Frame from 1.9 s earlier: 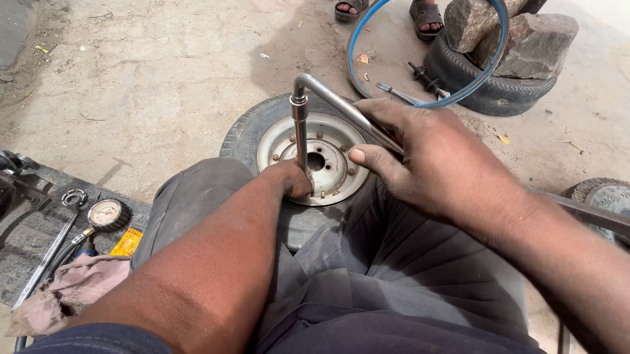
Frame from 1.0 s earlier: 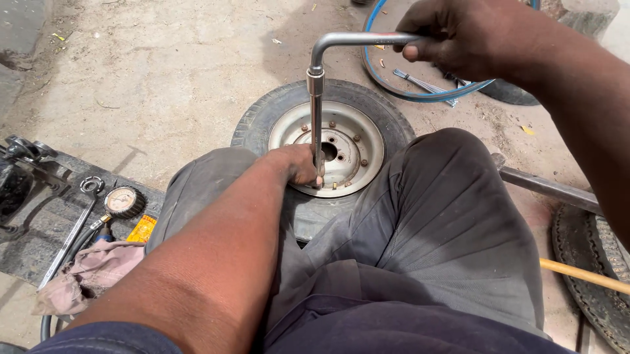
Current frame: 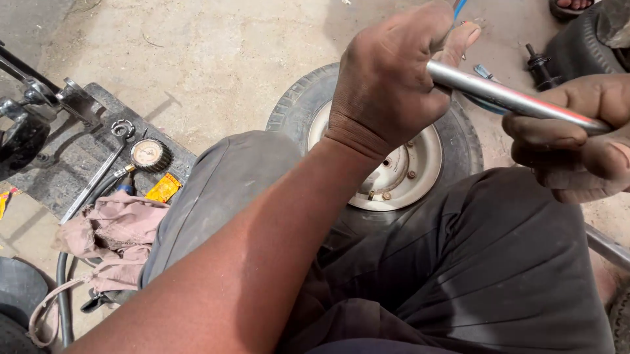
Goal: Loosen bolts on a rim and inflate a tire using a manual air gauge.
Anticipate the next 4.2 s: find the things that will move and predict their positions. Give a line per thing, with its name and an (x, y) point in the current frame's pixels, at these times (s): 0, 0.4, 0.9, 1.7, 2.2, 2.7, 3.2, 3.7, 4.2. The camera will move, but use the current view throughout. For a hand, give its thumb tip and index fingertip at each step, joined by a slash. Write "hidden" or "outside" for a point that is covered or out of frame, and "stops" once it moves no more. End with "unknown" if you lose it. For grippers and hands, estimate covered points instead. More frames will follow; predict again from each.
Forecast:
L-shaped steel socket wrench: (445, 76) (438, 62) (446, 53) (510, 71) (516, 71) (512, 69) (510, 67) (513, 62) (517, 62)
left hand: (463, 41)/(437, 50) (471, 3)/(434, 26) (498, 34)/(452, 72) (556, 58)/(521, 85) (553, 64)/(518, 91) (552, 64)/(519, 92) (545, 71)/(524, 90) (525, 77)/(532, 81) (526, 78)/(538, 76)
right hand: (584, 155)/(570, 143) (555, 158)/(581, 157) (535, 117)/(619, 115) (622, 142)/outside (627, 131)/outside (629, 129)/outside outside stops

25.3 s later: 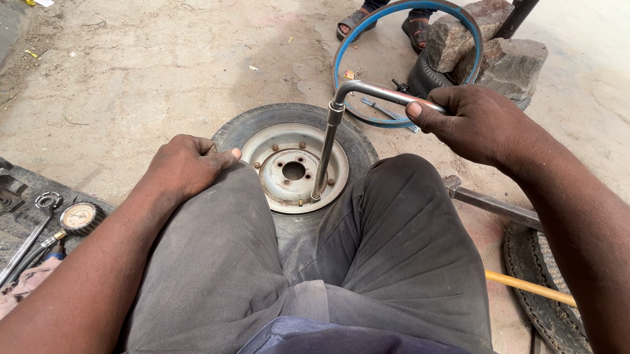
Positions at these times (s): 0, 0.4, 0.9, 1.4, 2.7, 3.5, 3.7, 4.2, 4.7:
left hand: (239, 154)/(219, 168) (244, 159)/(224, 163) (249, 163)/(231, 164) (263, 171)/(234, 164) (254, 162)/(225, 165) stops

